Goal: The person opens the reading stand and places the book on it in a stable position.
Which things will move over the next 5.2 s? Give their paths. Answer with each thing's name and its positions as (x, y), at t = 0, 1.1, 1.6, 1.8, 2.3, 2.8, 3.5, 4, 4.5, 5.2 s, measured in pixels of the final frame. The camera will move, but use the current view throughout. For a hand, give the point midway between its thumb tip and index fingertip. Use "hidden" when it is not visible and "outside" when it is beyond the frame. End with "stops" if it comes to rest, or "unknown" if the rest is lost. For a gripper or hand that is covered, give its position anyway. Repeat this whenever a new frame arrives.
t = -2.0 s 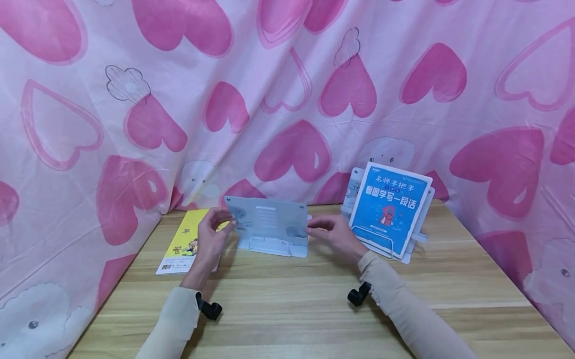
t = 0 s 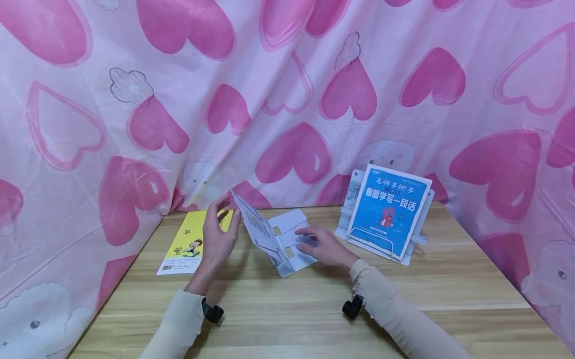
pale blue folding reading stand: (262, 235) (265, 229) (261, 226) (265, 225) (274, 226) (279, 228) (280, 227) (278, 227) (280, 227) (285, 219)
left hand: (234, 204) (241, 228) (225, 216) (234, 214) (255, 223) (266, 235) (263, 220) (261, 227) (264, 229) (266, 230)
right hand: (296, 241) (298, 253) (294, 250) (291, 250) (286, 252) (285, 252) (261, 266) (257, 260) (264, 260) (295, 244)

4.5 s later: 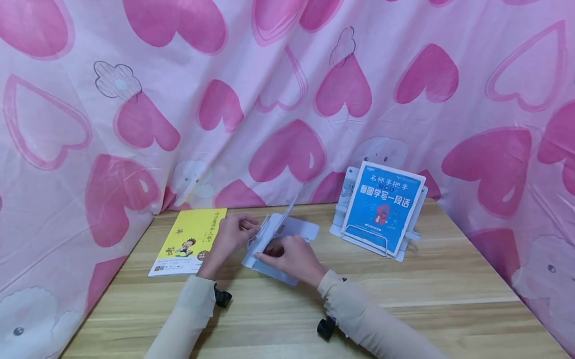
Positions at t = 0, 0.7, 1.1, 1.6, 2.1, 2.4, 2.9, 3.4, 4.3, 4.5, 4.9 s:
pale blue folding reading stand: (275, 225) (280, 217) (282, 212) (286, 209) (287, 210) (288, 209) (290, 207) (288, 205) (273, 211) stops
left hand: (258, 228) (260, 229) (260, 230) (247, 224) (253, 221) (250, 221) (252, 225) (251, 226) (220, 232) (198, 236) (169, 246)
right hand: (259, 259) (290, 242) (298, 235) (314, 222) (311, 225) (316, 221) (307, 217) (307, 219) (267, 231) (244, 250) (218, 258)

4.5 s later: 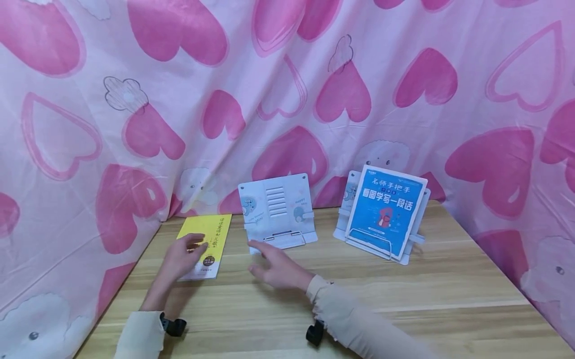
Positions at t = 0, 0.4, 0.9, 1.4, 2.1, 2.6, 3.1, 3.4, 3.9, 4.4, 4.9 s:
yellow children's book: (203, 237) (196, 245) (197, 247) (197, 244) (187, 227) (199, 206) (237, 194) (256, 185) (273, 179) stops
left hand: (203, 241) (176, 251) (178, 259) (170, 254) (166, 245) (180, 227) (217, 212) (232, 205) (249, 195) stops
right hand: (248, 254) (222, 263) (217, 267) (220, 260) (227, 239) (245, 219) (275, 210) (289, 207) (303, 199) stops

